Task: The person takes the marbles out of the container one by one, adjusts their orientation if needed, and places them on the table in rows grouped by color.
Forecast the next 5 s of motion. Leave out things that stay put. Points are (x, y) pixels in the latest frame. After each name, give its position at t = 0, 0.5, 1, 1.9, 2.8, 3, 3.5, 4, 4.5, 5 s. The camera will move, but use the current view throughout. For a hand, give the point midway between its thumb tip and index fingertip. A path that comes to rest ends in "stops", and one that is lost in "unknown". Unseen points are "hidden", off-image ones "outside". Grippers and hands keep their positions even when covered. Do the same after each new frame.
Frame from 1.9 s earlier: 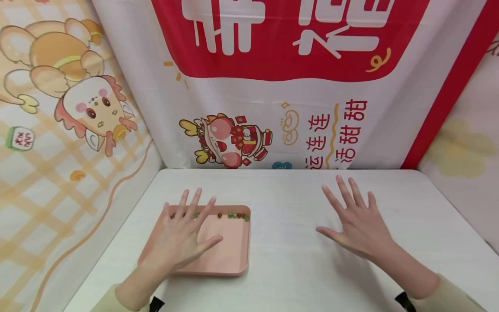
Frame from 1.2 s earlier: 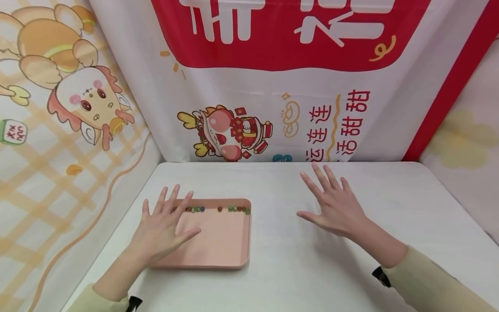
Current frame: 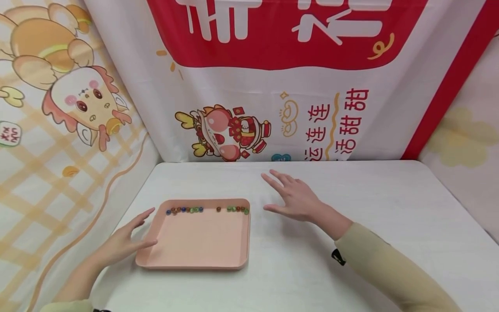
green glass marble: (246, 211) (246, 211) (246, 211) (245, 211) hidden hidden hidden hidden (255, 194) (269, 192)
right hand: (259, 191) (247, 202) (237, 212) (237, 213) (238, 217) (239, 217) (235, 217) (235, 209) (248, 197) (264, 193)

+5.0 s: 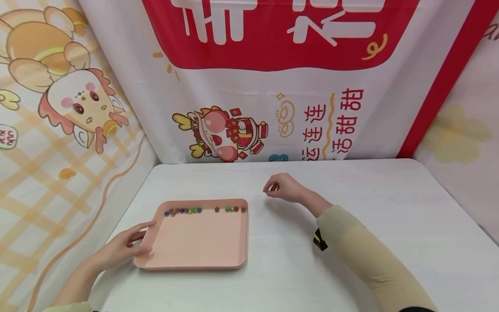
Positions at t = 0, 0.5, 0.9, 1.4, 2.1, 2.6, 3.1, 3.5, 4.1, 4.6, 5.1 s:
right hand: (262, 193) (266, 192) (263, 195) (265, 197) (268, 190) (266, 183) (258, 184) (247, 189) (231, 202) (222, 211) (220, 213)

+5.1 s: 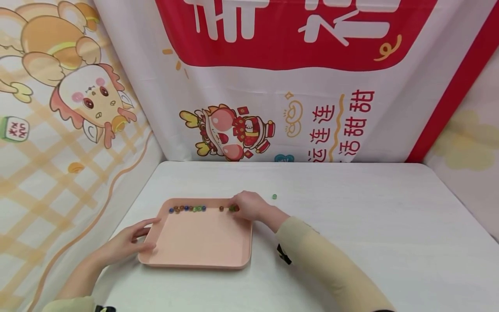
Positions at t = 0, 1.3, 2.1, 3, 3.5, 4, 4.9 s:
green glass marble: (232, 209) (230, 214) (231, 214) (254, 210) (271, 206) (286, 196) (281, 196)
right hand: (225, 212) (228, 215) (225, 215) (248, 211) (265, 207) (281, 196) (278, 196)

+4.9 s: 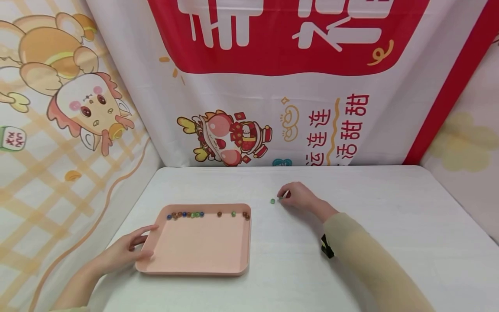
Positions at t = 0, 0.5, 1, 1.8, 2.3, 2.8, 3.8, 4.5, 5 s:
right hand: (275, 200) (275, 202) (275, 202) (271, 202) (253, 204) (239, 204) (227, 214) (228, 218) (229, 220)

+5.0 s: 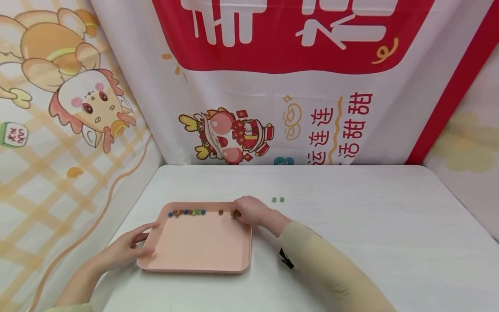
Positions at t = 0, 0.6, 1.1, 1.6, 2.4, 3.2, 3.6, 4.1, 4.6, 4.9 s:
green glass marble: (234, 216) (236, 209) (244, 204) (263, 200) (291, 198) stops
right hand: (230, 218) (230, 210) (238, 205) (258, 201) (286, 198) (285, 199) (286, 200) (287, 199) (286, 196) (277, 193)

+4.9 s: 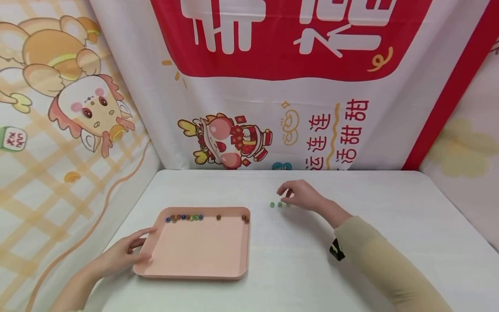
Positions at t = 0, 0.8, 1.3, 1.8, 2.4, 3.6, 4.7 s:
green glass marble: (196, 218) (196, 218) (196, 218) (196, 218) (196, 218) hidden (206, 226)
right hand: (275, 198) (242, 202) (225, 208) (215, 211) (204, 219) (192, 225) (202, 228)

